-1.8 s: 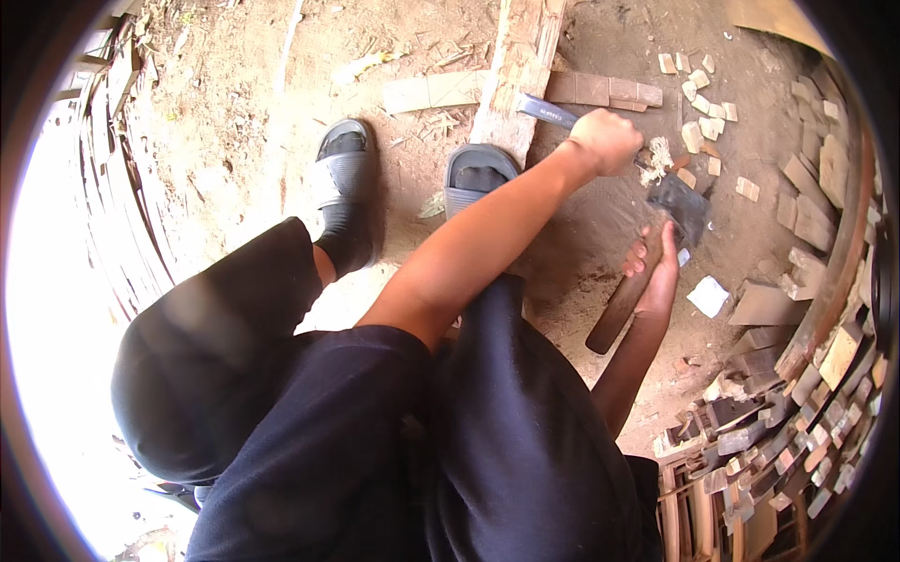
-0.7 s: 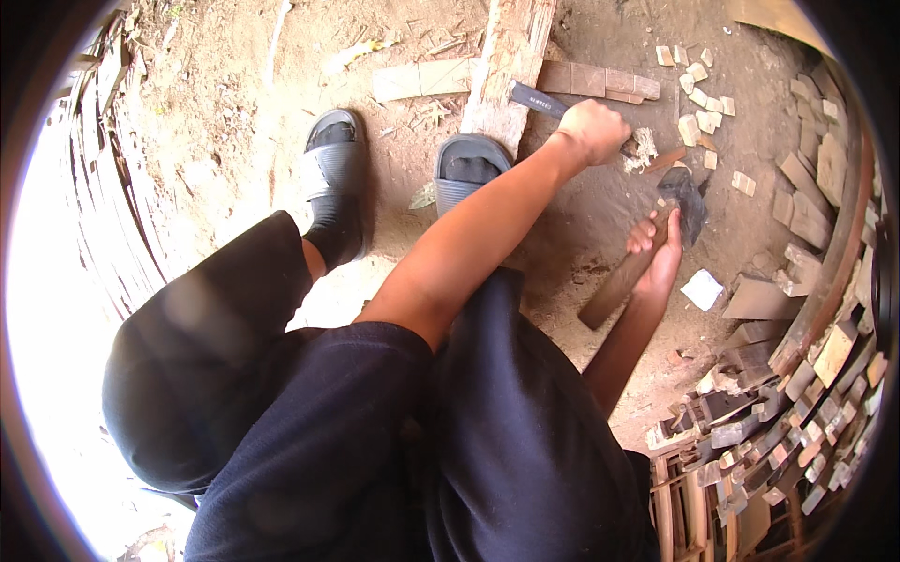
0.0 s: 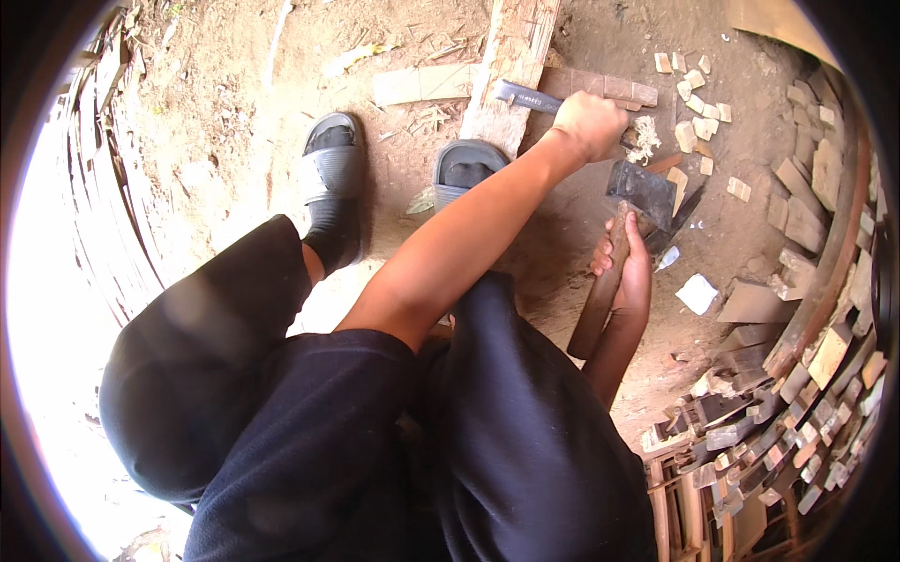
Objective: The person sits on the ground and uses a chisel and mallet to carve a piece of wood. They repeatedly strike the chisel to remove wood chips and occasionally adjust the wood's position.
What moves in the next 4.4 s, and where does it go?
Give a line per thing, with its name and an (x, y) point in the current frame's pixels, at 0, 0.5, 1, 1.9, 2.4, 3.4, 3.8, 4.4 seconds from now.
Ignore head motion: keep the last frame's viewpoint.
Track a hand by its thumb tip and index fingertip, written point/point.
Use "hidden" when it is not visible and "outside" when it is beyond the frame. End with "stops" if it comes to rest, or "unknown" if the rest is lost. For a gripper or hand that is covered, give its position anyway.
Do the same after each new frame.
steel chisel with frayed handle end: (572, 111) (602, 84) (602, 61) (605, 85) (616, 45) (620, 48) (613, 44) (609, 43)
hatchet with wooden handle: (620, 239) (677, 239) (770, 79) (756, 72) (784, 65) (757, 32) (734, 16) (732, 3)
left hand: (607, 137)/(604, 129) (655, 84)/(639, 64) (644, 48)/(619, 32) (652, 75)/(631, 61) (660, 32)/(633, 17) (663, 32)/(634, 12) (651, 25)/(624, 8) (641, 19)/(617, 8)
right hand: (636, 214)/(612, 226) (689, 206)/(668, 220) (748, 40)/(740, 56) (744, 29)/(727, 35) (775, 26)/(754, 25) outside outside outside

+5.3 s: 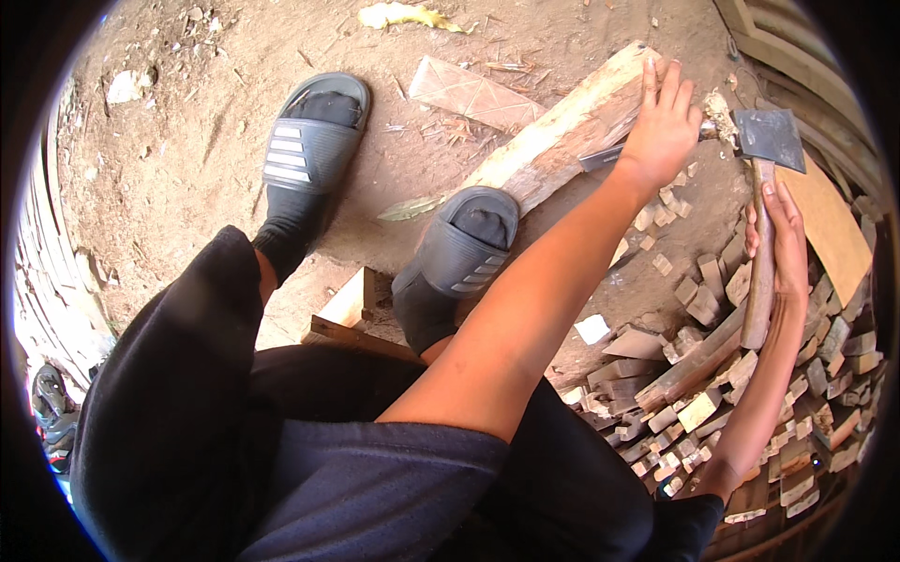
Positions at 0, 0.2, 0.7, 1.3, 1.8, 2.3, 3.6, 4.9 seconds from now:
steel chisel with frayed handle end: (654, 143) (657, 144) (655, 145) (649, 144) (653, 151) (644, 149) (653, 161) (640, 158)
hatchet with wooden handle: (765, 215) (794, 200) (788, 183) (781, 201) (778, 208) (762, 213) (781, 232) (776, 229)
left hand: (692, 138)/(686, 106) (692, 141)/(687, 109) (688, 136)/(685, 107) (677, 127)/(677, 103) (680, 141)/(681, 111) (685, 143)/(680, 107) (693, 160)/(690, 124) (681, 158)/(678, 124)
right hand: (767, 185)/(754, 175) (794, 168)/(780, 159) (787, 142)/(776, 131) (780, 164)/(767, 159) (780, 164)/(768, 161) (763, 176)/(754, 173) (785, 195)/(772, 190) (780, 186)/(769, 183)

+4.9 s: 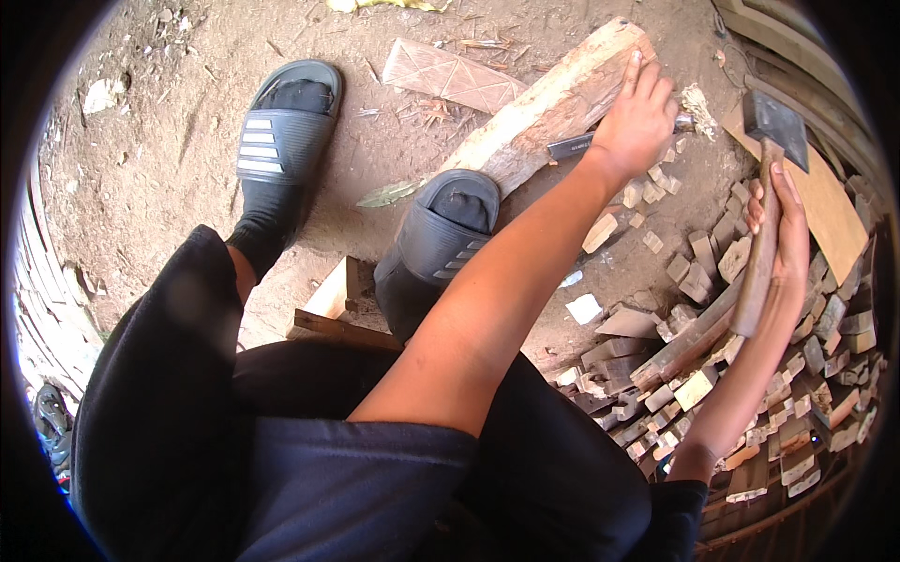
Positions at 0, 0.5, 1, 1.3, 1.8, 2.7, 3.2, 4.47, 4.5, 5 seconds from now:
steel chisel with frayed handle end: (626, 136) (626, 135) (615, 135) (609, 132) (608, 108) (508, 122) (507, 149) (562, 219) (559, 215) (553, 199)
hatchet with wooden handle: (769, 207) (754, 209) (757, 212) (728, 222) (508, 262) (492, 264) (498, 260) (478, 266) (478, 266) (537, 294)
left hand: (669, 136)/(665, 102) (665, 130)/(663, 100) (656, 133)/(655, 101) (651, 133)/(649, 103) (653, 113)/(620, 117) (525, 155)/(511, 130) (538, 167)/(510, 144) (567, 252)/(567, 239) (567, 249)/(566, 237) (565, 233)/(562, 221)
right hand: (772, 163)/(760, 160) (751, 171)/(736, 163) (760, 171)/(751, 158) (726, 195)/(727, 174) (516, 242)/(511, 238) (506, 240)/(493, 226) (509, 241)/(495, 228) (495, 236)/(485, 237) (495, 235)/(485, 237) (549, 271)/(547, 271)

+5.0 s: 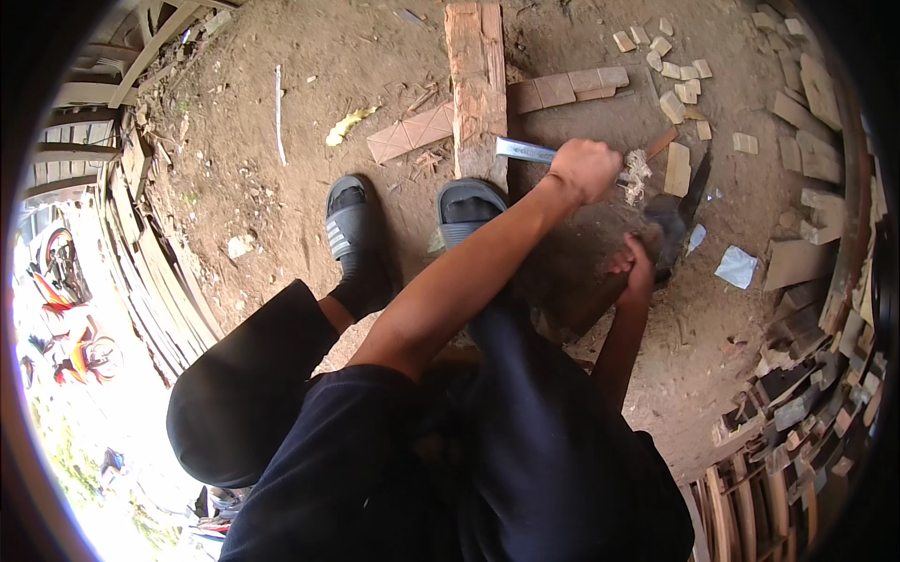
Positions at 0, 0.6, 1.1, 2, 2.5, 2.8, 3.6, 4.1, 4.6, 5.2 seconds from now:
steel chisel with frayed handle end: (571, 162) (570, 162) (567, 161) (559, 158) (561, 157) (558, 157) (553, 152) (549, 154) stops
left hand: (605, 184)/(598, 176) (596, 180)/(591, 176) (594, 181)/(591, 178) (589, 174)/(585, 172) (590, 167)/(587, 167) (588, 170)/(584, 169) (586, 165)/(581, 166) (579, 172)/(573, 169) (576, 166)/(572, 167) (574, 165)/(569, 166)
right hand: (630, 232)/(631, 234) (612, 239)/(618, 236) (620, 249)/(625, 247) (602, 248)/(608, 247) (628, 243)/(631, 245) (622, 246)/(627, 247) (628, 222)/(631, 226) (611, 242)/(621, 252) (622, 217)/(625, 224) (613, 224)/(615, 229)

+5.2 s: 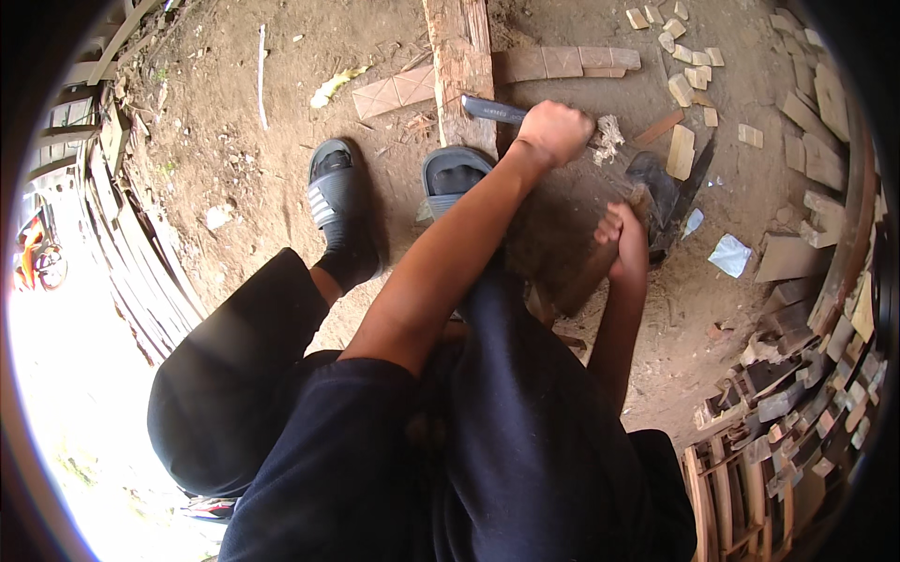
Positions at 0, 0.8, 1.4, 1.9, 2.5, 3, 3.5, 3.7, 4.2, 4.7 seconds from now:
steel chisel with frayed handle end: (541, 121) (520, 122) (562, 114) (558, 108) (538, 103) (545, 136) (547, 124) (546, 127) (538, 137) (540, 129)
hatchet with wooden handle: (620, 232) (600, 230) (620, 242) (645, 216) (624, 207) (634, 233) (638, 245) (632, 233) (621, 240) (630, 225)
left hand: (573, 137)/(568, 138) (558, 141)/(553, 143) (602, 138)/(595, 127) (595, 124)/(592, 123) (572, 118)/(568, 114) (592, 163)/(579, 149) (584, 144)/(580, 133) (582, 140)/(577, 139) (569, 147)/(567, 145) (572, 143)/(570, 142)
right hand: (612, 200)/(614, 206) (584, 218)/(590, 220) (615, 218)/(620, 220) (630, 198)/(637, 198) (603, 187)/(611, 191) (626, 208)/(631, 207) (616, 229)/(624, 227) (617, 211)/(623, 212) (606, 225)/(612, 223) (618, 196)/(624, 207)

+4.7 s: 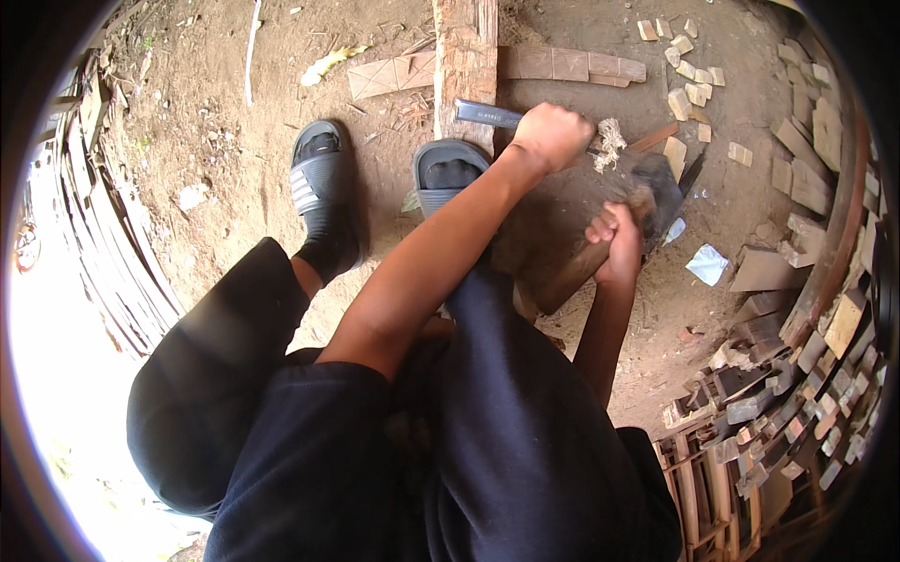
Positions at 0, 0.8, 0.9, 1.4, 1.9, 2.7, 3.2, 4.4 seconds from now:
steel chisel with frayed handle end: (537, 126) (530, 128) (531, 122) (525, 123) (527, 119) (516, 126) (517, 117) (354, 50)
hatchet with wooden handle: (620, 230) (611, 238) (618, 234) (605, 227) (620, 221) (603, 225) (617, 213) (550, 219)
left hand: (569, 144)/(566, 142) (561, 144)/(556, 144) (562, 139)/(559, 140) (558, 137)/(556, 139) (554, 132)/(553, 132) (545, 141)/(541, 142) (547, 130)/(544, 132) (403, 47)/(364, 73)
right hand: (611, 201)/(616, 213) (597, 228)/(605, 236) (606, 209)/(609, 213) (590, 215)/(598, 220) (610, 190)/(612, 197) (594, 207)/(604, 215) (605, 189)/(612, 198) (543, 198)/(552, 206)

